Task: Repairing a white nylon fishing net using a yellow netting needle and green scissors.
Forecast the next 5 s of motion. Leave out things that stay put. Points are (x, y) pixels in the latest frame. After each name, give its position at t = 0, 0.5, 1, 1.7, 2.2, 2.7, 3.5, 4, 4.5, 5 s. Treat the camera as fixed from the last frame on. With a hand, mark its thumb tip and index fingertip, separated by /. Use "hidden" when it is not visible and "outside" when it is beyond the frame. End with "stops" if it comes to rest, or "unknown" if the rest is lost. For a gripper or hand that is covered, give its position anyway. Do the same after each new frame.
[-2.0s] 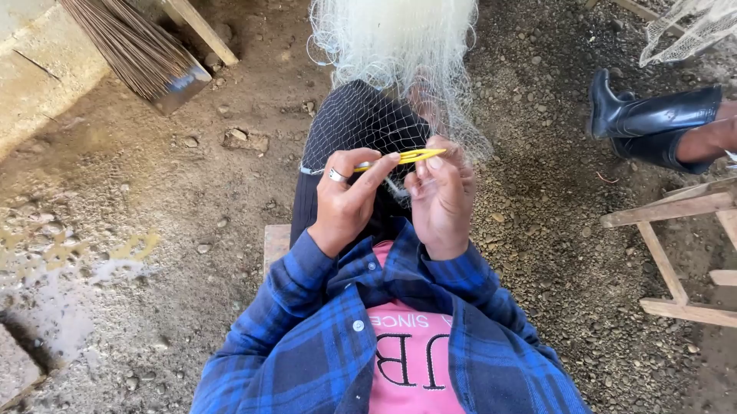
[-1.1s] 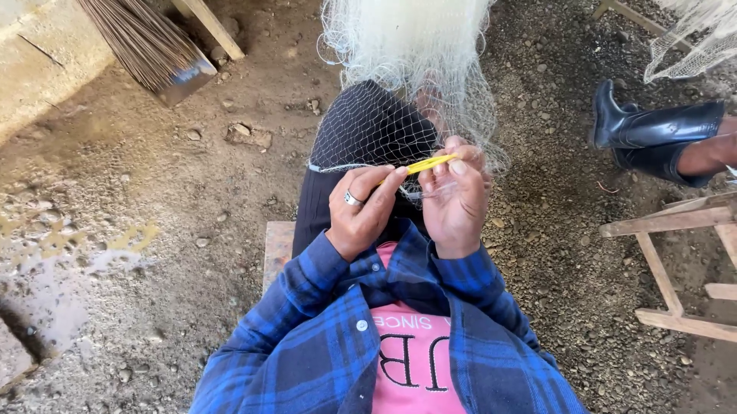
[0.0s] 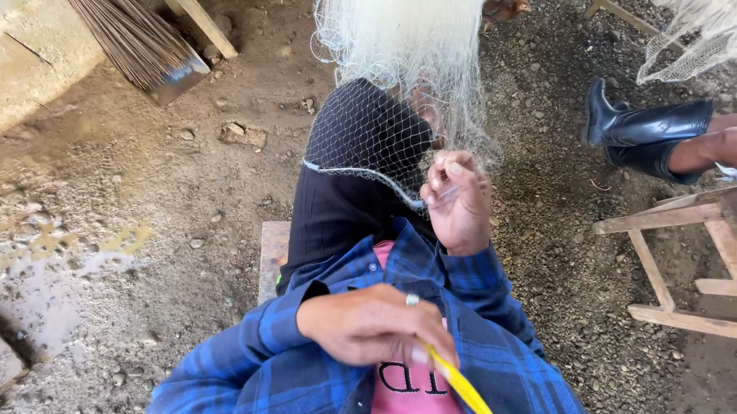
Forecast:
yellow netting needle: (461, 384) (444, 259) (431, 161) (400, 188) (398, 186) (421, 165) (445, 151) (333, 271) (388, 247) (421, 274)
left hand: (421, 361)/(454, 360) (549, 409)/(588, 405) (390, 181)/(414, 167) (369, 205)/(385, 194) (369, 202)/(384, 191) (384, 177)/(404, 172) (415, 226)/(426, 203) (330, 269)/(363, 278) (368, 258)/(380, 236) (399, 275)/(418, 257)
right hand: (446, 168)/(449, 169) (438, 172)/(433, 174) (442, 175)/(438, 179) (441, 181)/(438, 181) (437, 181)/(432, 179) (440, 167)/(441, 162) (434, 164)/(423, 157) (421, 160)/(418, 161) (403, 173)/(402, 171) (413, 171)/(410, 172)

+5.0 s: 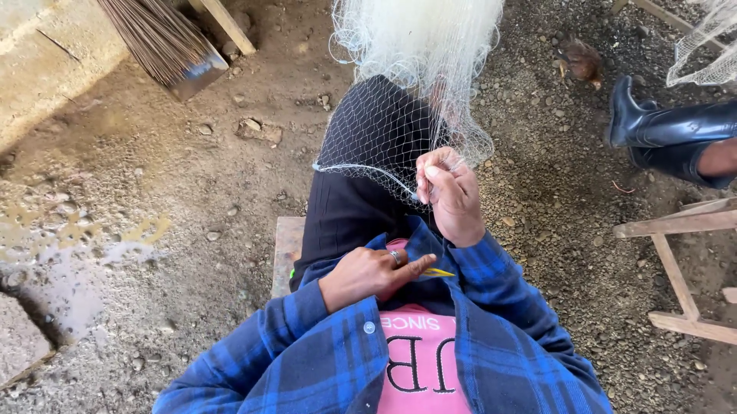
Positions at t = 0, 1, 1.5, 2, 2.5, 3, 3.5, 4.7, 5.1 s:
yellow netting needle: (433, 273) (492, 276) (517, 269) (529, 267) (543, 265) (409, 159) (374, 177) (345, 99) (453, 153)
white nylon fishing net: (412, 71) (418, 71) (417, 72) (421, 74) (422, 76) (428, 77) (427, 73) (438, 75) (438, 76)
left hand: (411, 273)/(430, 255) (460, 277)/(489, 258) (489, 274)/(512, 252) (499, 270)/(525, 248) (508, 265)/(525, 248) (415, 162)/(431, 157) (365, 192)/(386, 178) (327, 123)/(331, 107) (432, 148)/(444, 150)
right hand: (427, 169)/(424, 169) (477, 161)/(477, 156) (476, 163)/(470, 150) (482, 166)/(480, 160) (488, 167)/(479, 157) (497, 168)/(487, 157) (488, 158)/(484, 152) (515, 156)/(508, 158) (517, 158)/(506, 158)

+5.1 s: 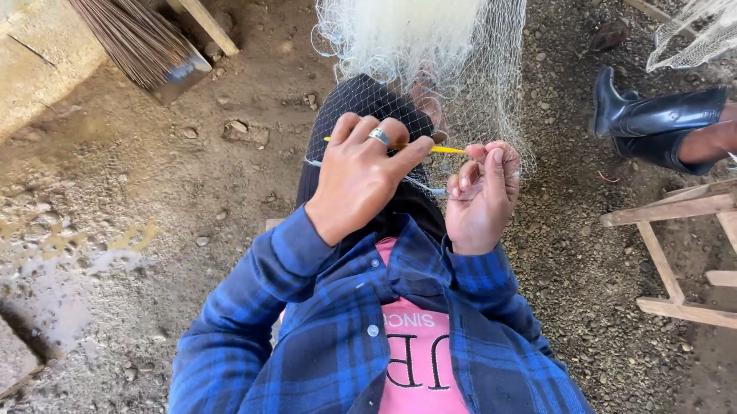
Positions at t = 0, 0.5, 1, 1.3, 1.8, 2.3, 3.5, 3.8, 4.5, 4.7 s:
yellow netting needle: (435, 148) (438, 154) (454, 170) (446, 174) (491, 297) (420, 187) (395, 122) (266, 60) (271, 65) (279, 68)
left hand: (415, 144)/(426, 146) (416, 139)/(431, 149) (443, 167)/(455, 159) (466, 192)/(480, 178) (464, 296)/(479, 292) (419, 186)/(410, 153) (389, 127)/(403, 117) (221, 41)/(259, 26) outside outside
right hand: (500, 152)/(490, 151) (494, 156)/(483, 154) (481, 157)/(471, 156) (473, 157)/(463, 158) (476, 153)/(466, 150) (476, 157)/(468, 156) (468, 163)/(460, 163) (463, 162)/(452, 167) (457, 170)/(450, 171) (445, 176)/(450, 166)

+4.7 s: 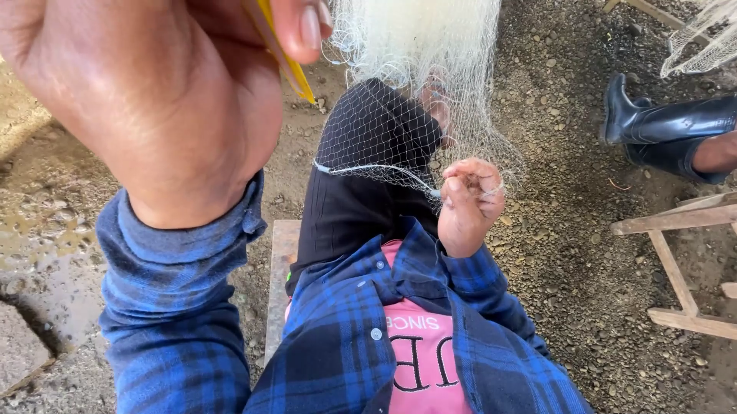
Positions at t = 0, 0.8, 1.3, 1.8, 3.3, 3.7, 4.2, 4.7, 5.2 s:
yellow netting needle: (293, 67) (285, 68) (419, 214) (528, 231) (550, 214) (553, 217) (551, 220) (561, 206) (557, 339)
green-handled scissors: (288, 277) (288, 277) (288, 277) (288, 277) (427, 196) (473, 159) (476, 150) (420, 119) (332, 161)
white nylon fishing net: (415, 71) (412, 73) (408, 64) (408, 64) (408, 64) (408, 64) (408, 64) (408, 64) (409, 55)
left hand: outside outside (408, 221)/(418, 212) (284, 197)/(284, 189) (418, 226)/(430, 201) (457, 191)/(466, 167) (454, 180)/(471, 158) (414, 161)/(414, 123) (334, 175)/(325, 146)
right hand: (452, 177)/(457, 168) (453, 166)/(463, 148) (439, 196)/(451, 178) (521, 210)/(488, 219) (533, 196)/(524, 192) (535, 200)/(529, 196) (534, 200)/(527, 196) (540, 198)/(530, 187) (566, 230)/(589, 251)

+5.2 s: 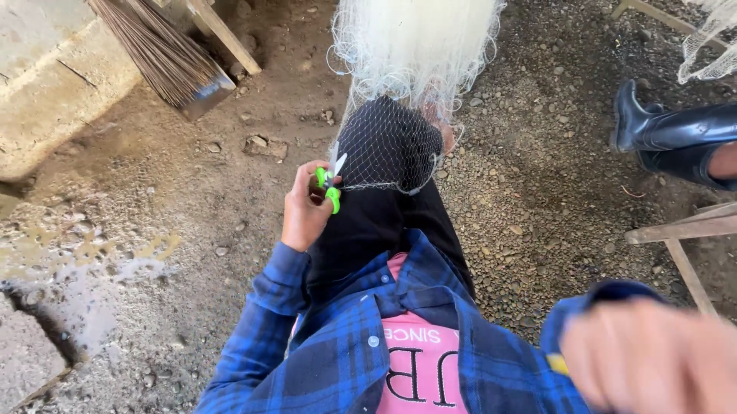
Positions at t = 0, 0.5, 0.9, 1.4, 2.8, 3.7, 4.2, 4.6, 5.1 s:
yellow netting needle: (557, 363) (592, 394) (614, 413) (440, 202) (635, 292) (656, 291) (624, 281) (597, 272) (555, 261)
green-handled scissors: (329, 184) (336, 191) (320, 200) (305, 211) (299, 194) (290, 177) (285, 181) (269, 175) (249, 163)
white nylon fishing net: (409, 74) (413, 73) (416, 78) (434, 71) (455, 75) (445, 92) (436, 94) (425, 93) (404, 88)
left hand: (336, 192)/(327, 164) (344, 197)/(332, 171) (318, 211)/(312, 184) (319, 225)/(307, 198) (310, 210)/(300, 184) (295, 187)/(289, 166) (286, 197)/(284, 171) (269, 187)/(260, 163) (250, 176)/(238, 151)
right hand: (564, 252)/(588, 273) (544, 169)/(543, 185) (532, 144)/(519, 157) (451, 167)/(433, 191) (667, 272)/(672, 256) (672, 265)/(666, 243) (634, 253)/(646, 236) (597, 242)/(598, 228) (571, 240)/(566, 222)

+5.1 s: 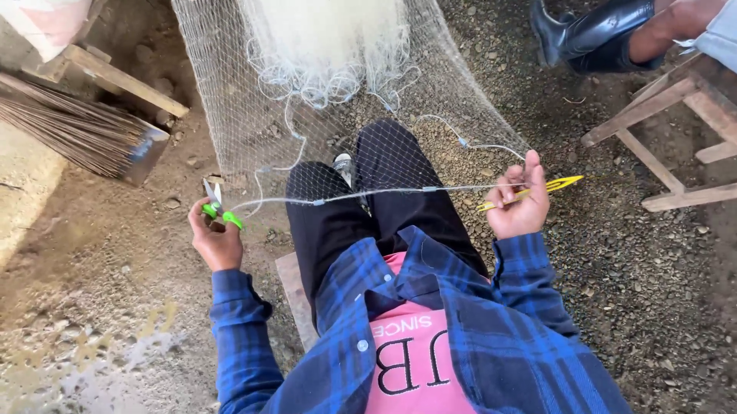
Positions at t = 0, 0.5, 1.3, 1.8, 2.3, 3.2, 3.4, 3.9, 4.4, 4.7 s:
yellow netting needle: (533, 192) (511, 199) (458, 210) (432, 208) (499, 188) (572, 171) (549, 163) (420, 210) (407, 190) (438, 181)
green-handled scissors: (219, 208) (225, 183) (336, 189) (301, 206) (194, 273) (201, 241) (214, 233) (238, 221) (260, 229) (289, 219)
white nylon fishing net: (340, 83) (339, 85) (352, 87) (336, 79) (339, 107) (365, 95) (356, 79) (322, 87) (326, 98) (343, 95)
left hand: (225, 220)/(203, 201) (240, 192)/(215, 179) (359, 187)/(349, 179) (324, 201)/(310, 194) (220, 256)/(201, 257) (229, 227)/(214, 231) (238, 222)/(223, 223) (262, 209)/(246, 210) (281, 219)/(267, 218) (311, 213)/(296, 212)
right hand: (540, 168)/(530, 154) (521, 177)/(510, 160) (458, 185)/(452, 171) (429, 185)/(426, 175) (518, 161)/(508, 159) (596, 147)/(581, 159) (552, 136)/(543, 148) (397, 204)/(385, 218) (393, 173)/(387, 176) (429, 165)/(426, 170)

